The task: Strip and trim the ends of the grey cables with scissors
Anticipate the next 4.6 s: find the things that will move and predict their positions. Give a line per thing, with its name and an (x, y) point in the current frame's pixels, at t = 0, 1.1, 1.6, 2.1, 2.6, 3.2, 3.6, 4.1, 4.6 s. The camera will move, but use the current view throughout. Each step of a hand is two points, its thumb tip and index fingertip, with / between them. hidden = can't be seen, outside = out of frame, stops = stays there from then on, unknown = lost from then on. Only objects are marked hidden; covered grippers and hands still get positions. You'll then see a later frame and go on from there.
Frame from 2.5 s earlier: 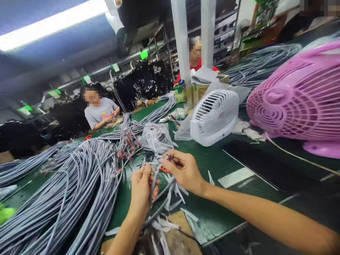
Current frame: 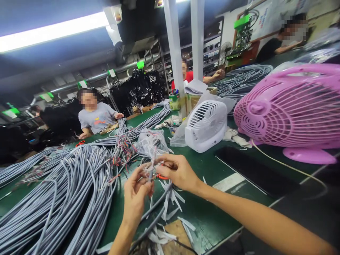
grey cable with stripped end: (151, 175) (146, 182) (147, 181) (144, 180) (145, 181) (148, 181) (144, 173) stops
thin dark pick tool: (168, 165) hidden hidden hidden hidden (167, 175) (165, 168) (166, 185) (168, 173)
left hand: (152, 179)/(150, 164) (144, 170)/(152, 180) (150, 177)/(154, 175) (147, 177)/(152, 174) (149, 178)/(154, 175) (150, 179)/(155, 177) (146, 172)/(148, 171) (146, 171)/(148, 173) (144, 171)/(143, 187)
right hand: (155, 166)/(153, 167) (156, 167)/(156, 168) (159, 166)/(159, 169) (157, 168)/(160, 172) (157, 168)/(158, 172) (152, 177)/(156, 187) (152, 176)/(155, 169) (159, 179)/(152, 184) (153, 168)/(155, 179)

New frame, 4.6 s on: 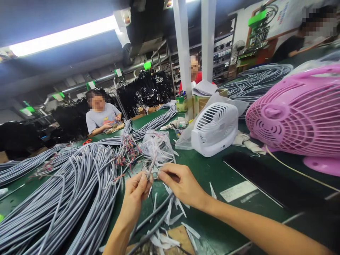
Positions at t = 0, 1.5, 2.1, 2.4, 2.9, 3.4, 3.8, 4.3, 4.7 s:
grey cable with stripped end: (149, 176) (153, 180) (150, 182) (142, 177) (154, 177) (155, 184) (153, 183) (149, 187) (134, 184)
thin dark pick tool: (173, 176) hidden hidden (173, 178) (168, 179) (171, 185) (170, 193) (169, 203) (168, 198)
left hand: (149, 173)/(147, 188) (157, 176)/(157, 188) (154, 174)/(153, 184) (145, 166)/(145, 173) (161, 178)/(157, 171) (160, 176)/(163, 183) (159, 176)/(162, 179) (158, 177)/(158, 178) (139, 167)/(134, 170)
right hand: (158, 171)/(159, 181) (159, 175)/(161, 184) (157, 195)/(159, 206) (158, 180)/(163, 182) (155, 177)/(154, 175) (162, 181)/(157, 182) (162, 182)/(157, 185) (159, 190)/(151, 195) (156, 250)/outside

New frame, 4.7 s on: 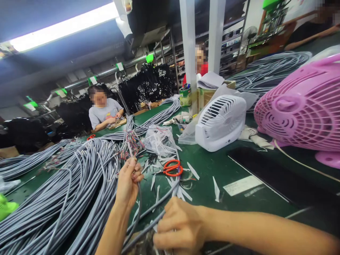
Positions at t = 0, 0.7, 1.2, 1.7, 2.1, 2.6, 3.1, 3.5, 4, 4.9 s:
grey cable with stripped end: (137, 177) (153, 178) (152, 175) (143, 171) (156, 173) (162, 176) (155, 175) (159, 179) (150, 177) (156, 179)
thin dark pick tool: (171, 191) (169, 184) (170, 175) (167, 177) (171, 164) (174, 165) (173, 173) (175, 176) hidden hidden
left hand: (141, 160)/(137, 163) (153, 170)/(154, 165) (154, 182)/(155, 162) (147, 166)/(148, 162) (163, 170)/(162, 171) (165, 174)/(167, 179) (161, 177)/(162, 168) (165, 176)/(167, 175) (155, 168)/(157, 182) (158, 167)/(158, 176)
right hand: (159, 238)/(161, 242) (162, 174)/(157, 178) (158, 175)/(155, 169) (162, 177)/(162, 184) (158, 166)/(154, 162) (161, 165)/(160, 167) (160, 171)/(161, 174) (167, 170)/(166, 178) (168, 155)/(167, 163) (166, 159)/(160, 166)

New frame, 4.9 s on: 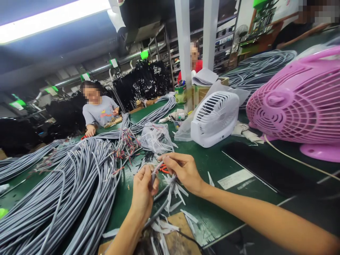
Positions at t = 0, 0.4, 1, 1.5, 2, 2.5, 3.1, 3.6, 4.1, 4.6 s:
grey cable with stripped end: (153, 178) (155, 165) (153, 169) (152, 171) (155, 172) (153, 179) (142, 175) (144, 164) (156, 175) (148, 171)
thin dark pick tool: hidden (180, 153) (174, 162) (175, 173) (176, 173) (171, 185) (169, 204) (169, 186) (169, 169) (168, 162)
left hand: (155, 165)/(155, 174) (136, 162)/(141, 168) (154, 168)/(156, 166) (156, 172)/(155, 164) (156, 170)/(157, 169) (150, 164)/(149, 173) (136, 156)/(137, 167) (152, 168)/(149, 166) (156, 174)/(150, 165) (148, 173)/(151, 166)
right hand: (162, 157)/(157, 165) (164, 148)/(163, 157) (157, 163)/(153, 162) (160, 169)/(159, 173) (160, 174)/(168, 183) (156, 178)/(160, 185) (160, 200)/(167, 204) (163, 152)/(166, 161) (156, 174)/(148, 177) (161, 162)/(156, 164)

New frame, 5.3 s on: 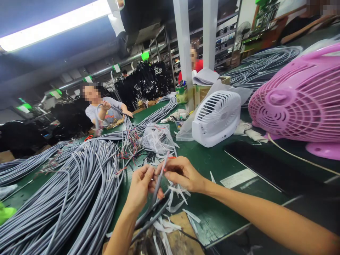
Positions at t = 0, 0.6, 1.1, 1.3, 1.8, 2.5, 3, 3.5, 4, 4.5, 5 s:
grey cable with stripped end: (158, 184) (138, 172) (151, 166) (156, 170) (152, 167) (155, 169) (153, 169) (156, 169) (147, 181) (149, 172) (151, 175)
thin dark pick tool: (175, 170) (166, 170) (171, 163) (170, 174) (175, 172) (176, 170) (169, 168) (174, 170) (160, 184) (164, 175) (168, 174)
left hand: (158, 167)/(156, 178) (137, 157)/(138, 161) (154, 168)/(151, 158) (158, 171)/(150, 164) (157, 169)/(156, 162) (157, 170)/(158, 164) (154, 169)/(156, 164) (157, 169)/(158, 165) (151, 167)/(151, 169) (153, 167)/(152, 167) (143, 164)/(143, 173)
right hand: (163, 174)/(162, 181) (159, 169)/(155, 173) (157, 164)/(154, 163) (151, 173)/(156, 174) (159, 163)/(157, 166) (166, 165)/(165, 173) (160, 162)/(164, 167) (157, 168)/(164, 180) (155, 181)/(170, 192) (158, 175)/(167, 184) (164, 175)/(169, 180)

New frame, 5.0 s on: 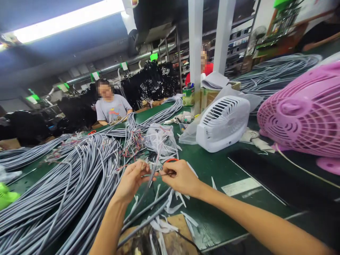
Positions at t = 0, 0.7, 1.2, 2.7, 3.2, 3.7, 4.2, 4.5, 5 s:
grey cable with stripped end: (152, 174) (155, 176) (152, 174) (157, 174) (157, 168) (156, 170) (161, 170) (156, 170) (157, 171)
thin dark pick tool: (169, 174) (172, 171) (172, 170) (175, 165) (178, 171) (179, 171) (180, 171) (178, 174) (178, 174)
left hand: (146, 162)/(144, 171) (156, 164)/(155, 170) (154, 172)/(152, 168) (157, 162)/(157, 168) (156, 167)/(157, 161) (156, 166)/(156, 161) (160, 169)/(162, 165) (156, 168)/(159, 166) (156, 169)/(158, 166)
right hand: (165, 175)/(170, 180) (158, 171)/(160, 180) (159, 167)/(164, 179) (159, 164)/(162, 170) (164, 165)/(165, 179) (166, 165)/(162, 175) (167, 164)/(165, 176) (165, 169)/(163, 183) (164, 168)/(164, 183)

